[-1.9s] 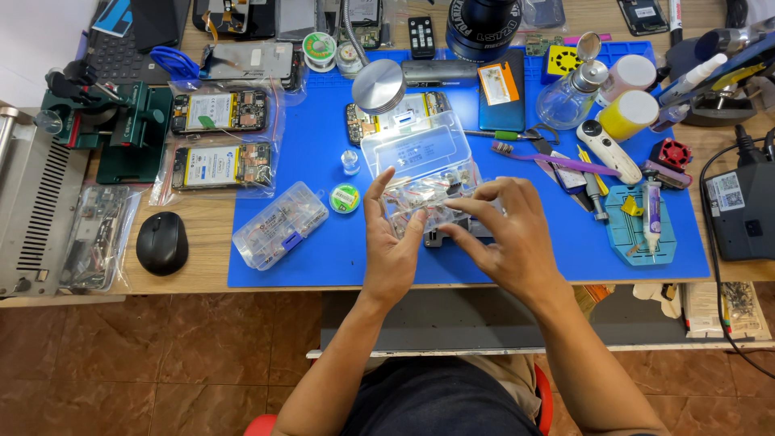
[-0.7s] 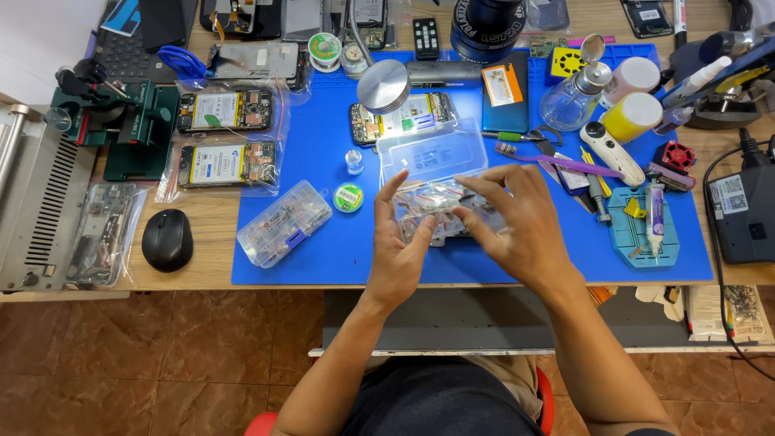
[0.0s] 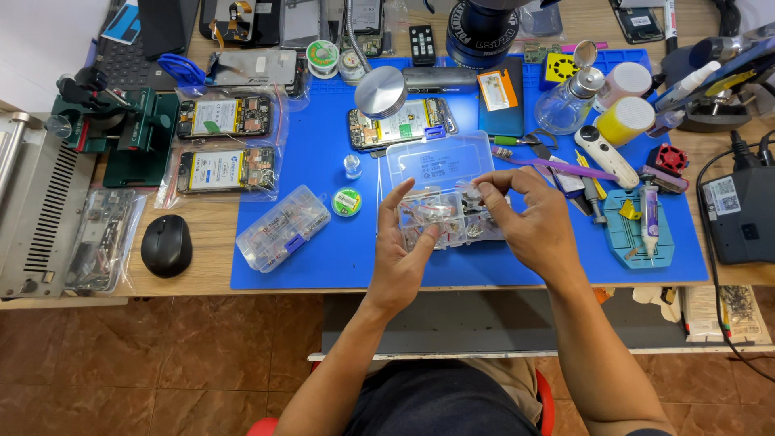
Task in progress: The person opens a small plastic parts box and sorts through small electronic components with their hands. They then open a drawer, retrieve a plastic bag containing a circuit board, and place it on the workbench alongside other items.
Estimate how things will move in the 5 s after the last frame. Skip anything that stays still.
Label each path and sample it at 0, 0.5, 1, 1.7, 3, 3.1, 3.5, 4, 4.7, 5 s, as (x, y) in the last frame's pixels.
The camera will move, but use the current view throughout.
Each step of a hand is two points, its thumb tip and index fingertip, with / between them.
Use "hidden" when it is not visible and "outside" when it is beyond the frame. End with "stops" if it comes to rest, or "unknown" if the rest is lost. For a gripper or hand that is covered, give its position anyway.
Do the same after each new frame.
clear plastic parts box: (443, 202) (444, 204) (454, 207) (460, 212) (441, 212) (430, 221) (378, 246) (256, 178) (314, 144) (312, 145)
small zip bag of components: (470, 196) (466, 198) (462, 199) (485, 182) (434, 228) hidden hidden hidden hidden hidden
left hand: (435, 229)/(411, 182) (438, 234)/(416, 179) (446, 238)/(426, 184) (452, 237)/(426, 183) (435, 242)/(413, 189) (423, 248)/(404, 195) (343, 254)/(309, 198) (247, 195)/(205, 188) (298, 148)/(273, 149) (291, 270)/(260, 199)
right hand: (484, 184)/(476, 187) (448, 222)/(455, 194) (469, 189)/(463, 195) (497, 171)/(485, 179) (443, 229)/(440, 219) (438, 233)/(427, 219) (449, 198)/(405, 178) (416, 218)/(405, 186) (509, 189)/(504, 170) (508, 190)/(503, 174)

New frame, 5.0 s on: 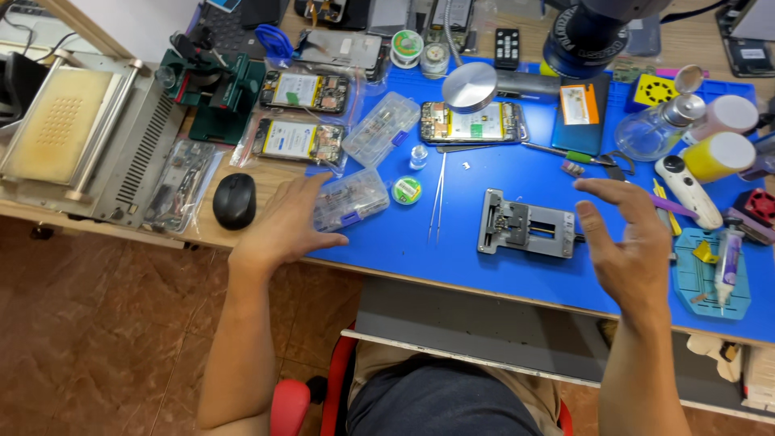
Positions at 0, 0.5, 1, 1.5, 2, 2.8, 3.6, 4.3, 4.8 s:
clear plastic parts box: (350, 200) (396, 221) (538, 196) (538, 171) (534, 158) (538, 156) (540, 158) (539, 162) (529, 165)
left hand: (346, 244)/(329, 172) (377, 256)/(378, 191) (488, 244)/(476, 167) (491, 216)/(478, 151) (490, 206)/(475, 146) (503, 203)/(481, 146) (500, 199)/(486, 153) (494, 202)/(487, 157) (483, 200)/(483, 169)
right hand: (583, 202)/(581, 185) (444, 231)/(438, 189) (607, 159)/(571, 200) (594, 157)/(594, 145) (558, 204)/(569, 182) (562, 182)/(580, 169) (534, 191)/(538, 184) (535, 196)/(535, 190) (514, 217)/(509, 204)

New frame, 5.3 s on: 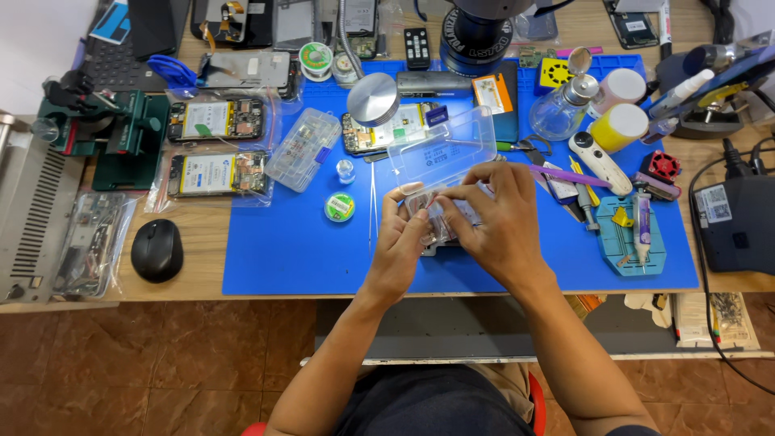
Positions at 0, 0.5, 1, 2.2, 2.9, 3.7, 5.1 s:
small zip bag of components: hidden (443, 228) (448, 225) (435, 231) (442, 231) (443, 261) (443, 261)
small zip bag of components: hidden hidden hidden hidden (438, 200) (468, 182) (477, 209)
right hand: (443, 194)/(449, 194) (458, 189)/(461, 194) (472, 179)/(463, 187) (438, 205)/(438, 204) (450, 193)/(455, 192) (480, 175)/(478, 197) (482, 179)/(487, 186)

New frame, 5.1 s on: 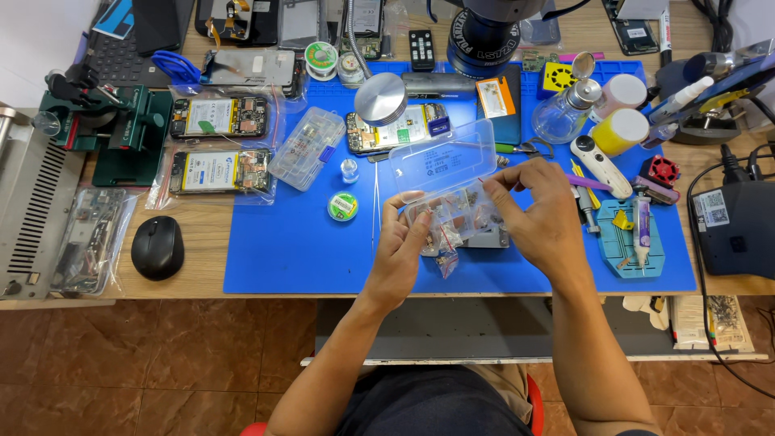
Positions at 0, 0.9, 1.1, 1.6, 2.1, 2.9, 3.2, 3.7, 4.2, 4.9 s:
clear plastic parts box: (449, 199) (440, 201) (431, 203) (429, 197) (434, 198) (430, 201) (429, 198) (426, 197) (431, 199) (424, 206)
small zip bag of components: (482, 211) (472, 210) (468, 204) (466, 198) (474, 198) (467, 206) (467, 213) (466, 216) hidden hidden
left hand: (426, 215)/(424, 195) (429, 208)/(415, 192) (419, 206)/(405, 194) (419, 202)/(406, 191) (424, 204)/(409, 192) (423, 202)/(405, 191) (420, 203)/(402, 192) (415, 203)/(398, 188) (419, 209)/(402, 189) (412, 211)/(392, 190)
right hand: (487, 181)/(492, 188) (483, 188)/(482, 190) (475, 206)/(478, 184) (477, 215)/(480, 210) (479, 188)/(478, 187) (471, 193)/(473, 191) (486, 198)/(485, 179) (477, 218)/(485, 223) (462, 222)/(468, 221) (456, 213)/(455, 195)

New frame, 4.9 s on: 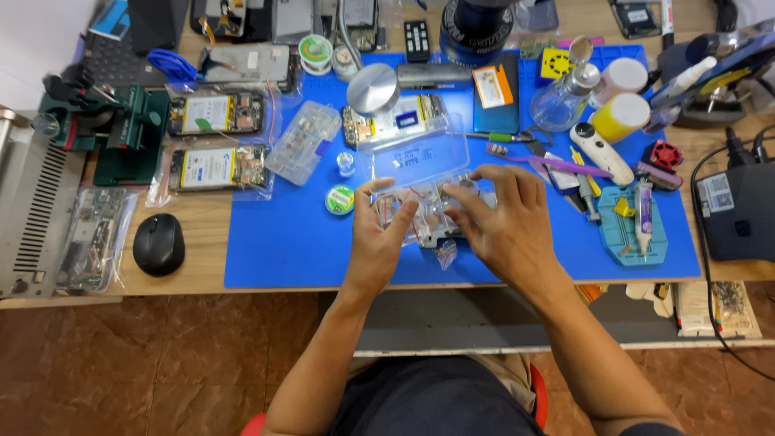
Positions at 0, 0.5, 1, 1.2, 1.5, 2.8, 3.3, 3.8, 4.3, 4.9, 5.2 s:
clear plastic parts box: (304, 143) (304, 143) (304, 143) (304, 143) (304, 143) (304, 143) (304, 143) (304, 143) (304, 143) (304, 143) (312, 126)
clear plastic parts box: (419, 196) (388, 176) (408, 184) (413, 182) (418, 180) (414, 184) (407, 197) (410, 223) (404, 218) (374, 235) (405, 221)
small zip bag of components: (446, 253) (447, 257) (490, 206) (472, 206) (435, 214) hidden hidden hidden hidden hidden hidden
left hand: (407, 201)/(387, 181) (378, 186)/(363, 176) (389, 188)/(381, 177) (386, 190)/(387, 178) (391, 195)/(391, 180) (389, 200)/(389, 184) (374, 210)/(375, 184) (381, 239)/(375, 217) (393, 242)/(374, 198) (320, 217)/(322, 188) (312, 142)/(305, 145)
right hand: (450, 202)/(449, 184) (453, 261)/(457, 256) (500, 206)/(493, 208) (474, 209)/(475, 203) (436, 207)/(435, 202) (416, 220)/(416, 220) (409, 249)/(406, 228) (442, 209)/(432, 169) (427, 220)/(428, 171) (389, 281)/(369, 209) (404, 273)/(400, 193)

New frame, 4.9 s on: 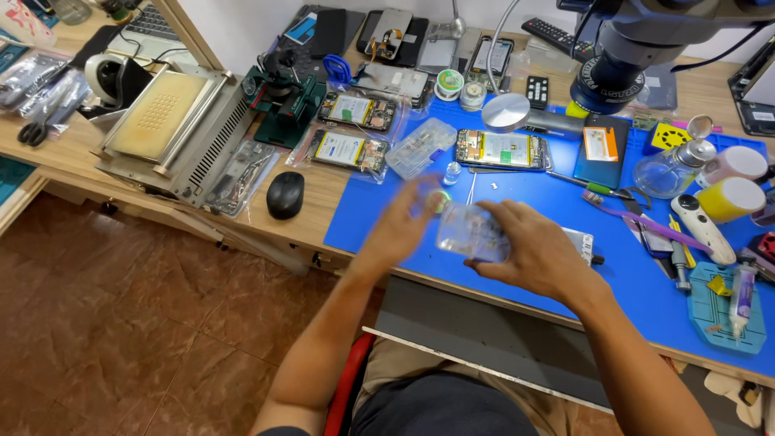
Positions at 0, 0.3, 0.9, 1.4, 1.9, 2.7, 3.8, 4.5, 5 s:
clear plastic parts box: (421, 148) (433, 139) (430, 140) (438, 152) stops
clear plastic parts box: (472, 231) (505, 226) (517, 225) (420, 156) (429, 132) (435, 145) stops
white desk drawer: hidden hidden hidden hidden hidden (321, 255) (268, 268) (240, 298) (240, 298)
clear plastic bag with white contents: hidden hidden hidden hidden hidden hidden (316, 278) (290, 307) (276, 295)
left hand: (445, 194)/(446, 177) (432, 149)/(424, 151) (432, 156)/(424, 146) (422, 178)/(413, 148) (428, 157)/(416, 129) (332, 279)/(338, 281) (270, 336)/(285, 342) (291, 297)/(290, 299) (275, 268)/(275, 275)
right hand: (478, 270)/(479, 206) (497, 264)/(512, 198) (525, 259)/(524, 191) (494, 218)/(506, 161) (488, 239)/(496, 202) (369, 308)/(370, 295) (314, 303)/(326, 288) (326, 332)/(335, 321) (314, 331)/(327, 322)

